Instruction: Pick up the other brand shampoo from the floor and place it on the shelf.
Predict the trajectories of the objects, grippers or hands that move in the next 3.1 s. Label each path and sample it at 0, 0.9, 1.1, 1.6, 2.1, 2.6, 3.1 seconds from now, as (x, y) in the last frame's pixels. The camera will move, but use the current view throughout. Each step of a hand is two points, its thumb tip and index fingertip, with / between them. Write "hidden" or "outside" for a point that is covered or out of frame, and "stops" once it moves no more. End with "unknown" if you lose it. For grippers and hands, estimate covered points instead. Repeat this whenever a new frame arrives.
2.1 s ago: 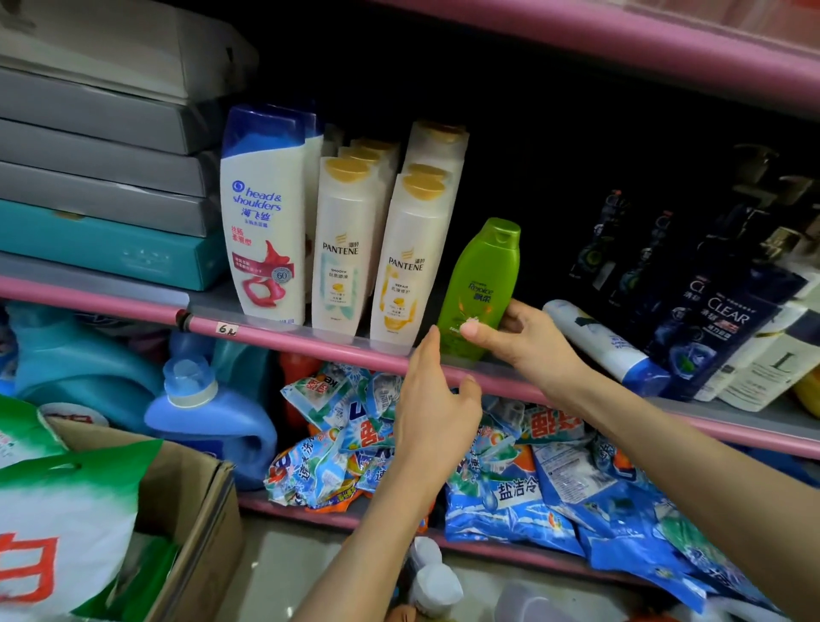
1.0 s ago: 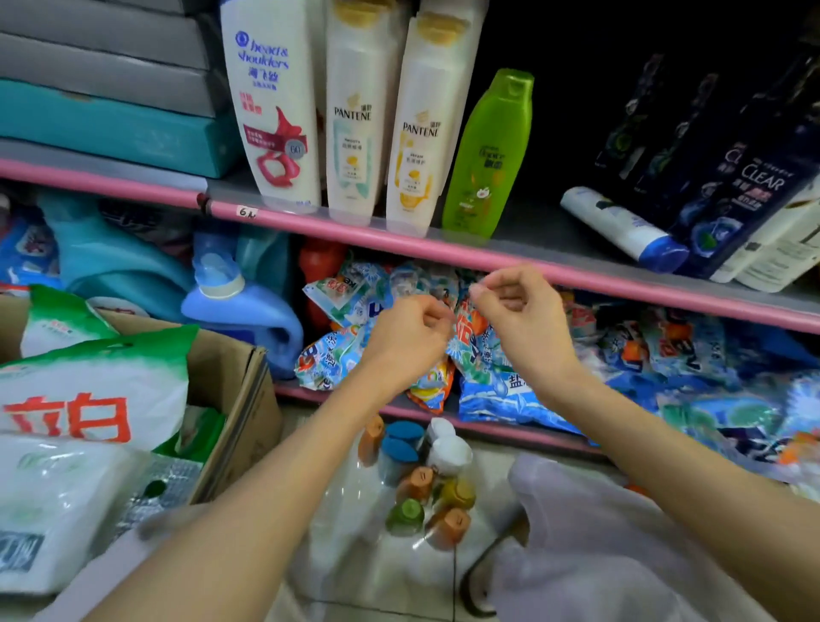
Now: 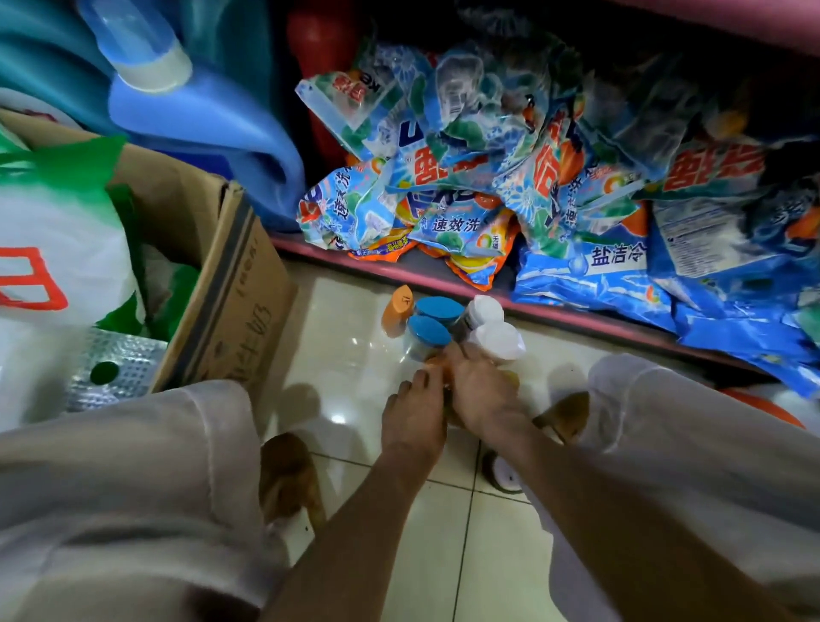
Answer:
green shampoo bottle: (431, 443) (424, 448) (448, 459) hidden hidden hidden hidden
orange shampoo bottle: (439, 367) (462, 384) (562, 373) outside outside outside outside
left hand: (446, 403)/(442, 365) (427, 380)/(401, 384) (460, 292)/(407, 325) outside unknown
right hand: (456, 379)/(445, 338) (469, 383)/(479, 355) (588, 351)/(608, 348) unknown

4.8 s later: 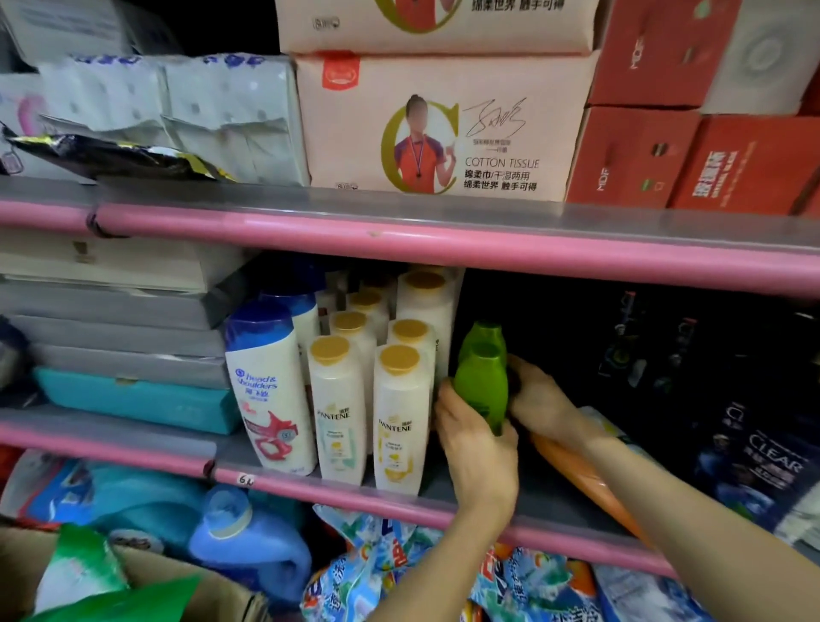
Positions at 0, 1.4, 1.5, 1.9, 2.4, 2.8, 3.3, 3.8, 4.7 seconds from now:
green shampoo bottle: (480, 389) (483, 348) (483, 348) (484, 349) (492, 368) stops
orange shampoo bottle: (592, 481) (592, 481) (592, 481) (592, 481) (563, 453) (591, 487) (586, 515) (559, 587) (488, 410)
left hand: (505, 426)/(451, 381) (500, 388)/(458, 375) (501, 388)/(460, 375) (499, 398)/(458, 380) (533, 453)/(527, 427) (523, 505)/(525, 446) (547, 539)/(533, 489) outside/(561, 586) (499, 462)/(482, 418)
right hand: (484, 391)/(484, 357) (498, 367)/(487, 348) (498, 371)/(488, 347) (504, 373)/(502, 339) (581, 497)/(555, 418) (568, 491)/(561, 432) (584, 489)/(539, 486) (595, 452)/(533, 486) (466, 423)/(493, 398)

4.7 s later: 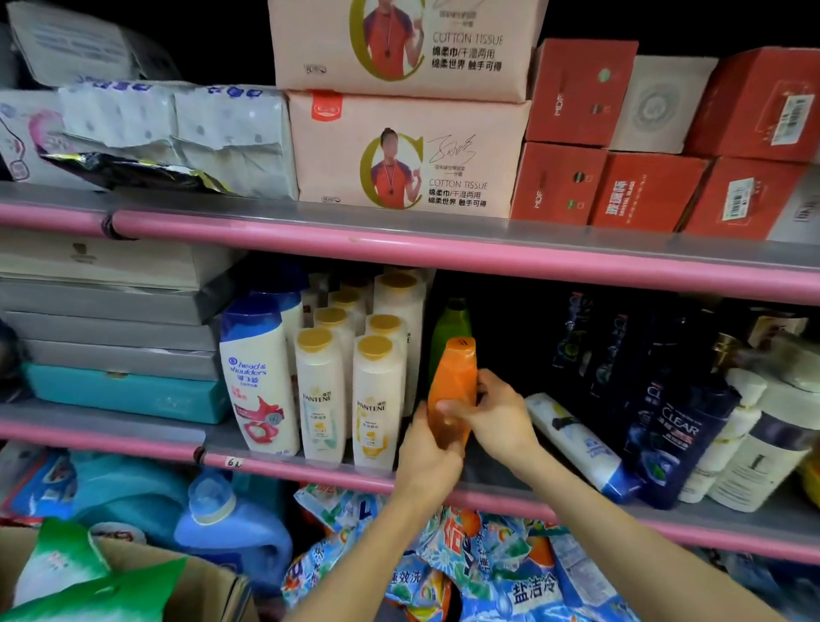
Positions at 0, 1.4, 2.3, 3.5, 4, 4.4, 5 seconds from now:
orange shampoo bottle: (452, 391) (449, 362) (456, 331) stops
orange shampoo bottle: hidden hidden outside outside outside outside (387, 572)
yellow shampoo bottle: hidden hidden outside outside outside outside (493, 530)
left hand: (462, 436)/(448, 400) (451, 411)/(438, 386) outside outside outside outside (438, 551)/(397, 511)
right hand: (434, 404)/(458, 383) (443, 399)/(461, 379) outside/(425, 620) outside outside outside (515, 475)/(523, 492)

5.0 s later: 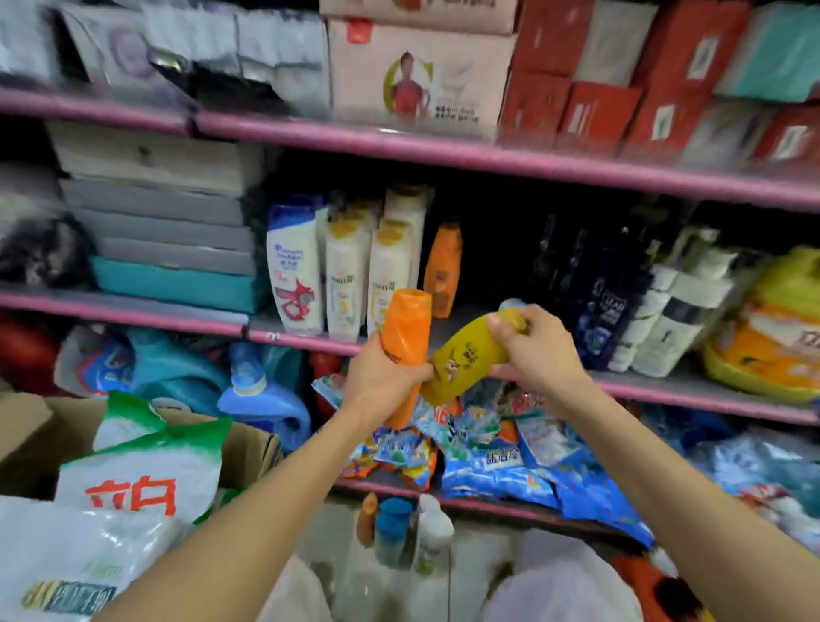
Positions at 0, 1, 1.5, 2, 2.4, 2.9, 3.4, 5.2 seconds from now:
orange shampoo bottle: (404, 353) (445, 269) stops
yellow shampoo bottle: (471, 355) (492, 303) stops
left hand: (434, 367)/(405, 346) (466, 289)/(430, 283) (469, 309)/(428, 291) (460, 305)/(410, 288) (457, 302)/(417, 289) stops
right hand: (488, 314)/(494, 325) (483, 238)/(496, 231) (438, 257)/(443, 237) (435, 247)/(440, 232) (471, 251)/(473, 244) (434, 272)/(449, 271) (480, 265)/(479, 267) unknown

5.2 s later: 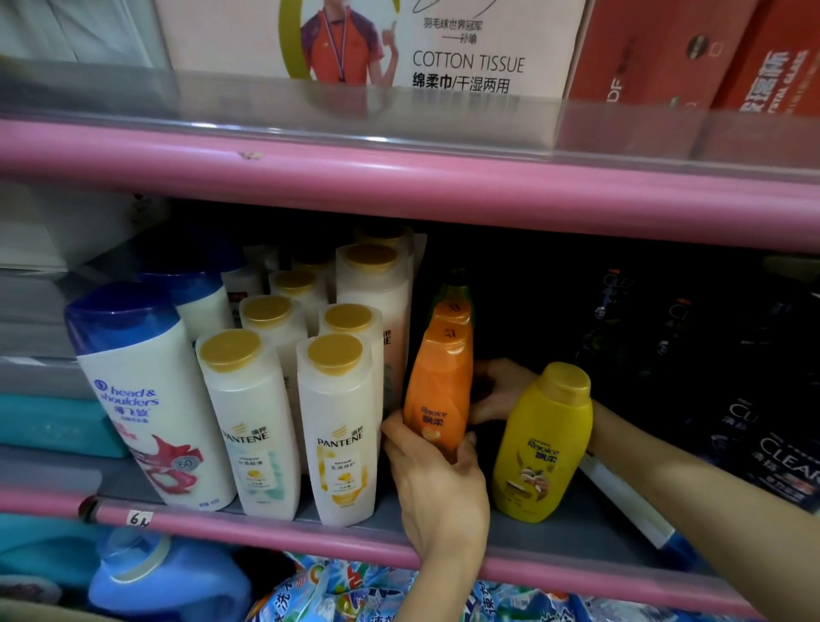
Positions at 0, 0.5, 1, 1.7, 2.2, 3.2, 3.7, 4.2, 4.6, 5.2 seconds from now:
orange shampoo bottle: (438, 390) (440, 383) (440, 382) (446, 374) (446, 387) (425, 359) stops
yellow shampoo bottle: (542, 444) (542, 444) (542, 444) (540, 445) (521, 444) (446, 441) (442, 437) (428, 463) stops
white Pantene bottle with yellow label: (340, 430) (340, 430) (340, 430) (340, 430) (340, 430) (340, 430) (340, 430) (340, 428) (345, 436) (353, 418)
left hand: (472, 428)/(407, 407) (472, 425)/(408, 402) (471, 423)/(408, 405) (481, 424)/(405, 401) (448, 473)/(408, 427) (428, 505)/(441, 460) (420, 489)/(423, 451) (334, 528)/(306, 465) (319, 534)/(316, 463) (392, 488)/(315, 477)

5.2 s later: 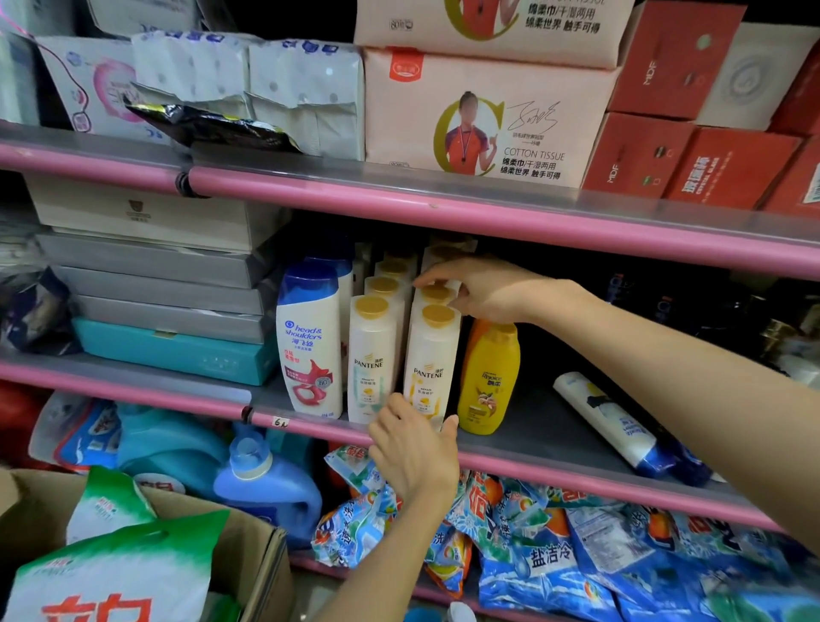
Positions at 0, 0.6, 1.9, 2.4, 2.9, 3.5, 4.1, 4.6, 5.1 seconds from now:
orange shampoo bottle: (391, 614) (391, 614) (391, 614) (391, 614) (385, 615) outside (394, 589) (489, 402) (502, 405)
white bottle with lime label: hidden hidden outside outside outside outside (554, 616) (647, 414) (611, 388)
left hand: (454, 411)/(401, 402) (442, 414)/(401, 405) (436, 494)/(426, 483) outside outside/(394, 591) outside (378, 548)/(382, 538) (485, 371)/(496, 335) (514, 360)/(520, 332)
right hand: (444, 299)/(413, 281) (446, 302)/(425, 289) (443, 430)/(428, 416) (440, 601)/(437, 599) outside/(451, 608) outside (555, 601)/(579, 532) (637, 393)/(660, 339) (596, 356)/(614, 286)

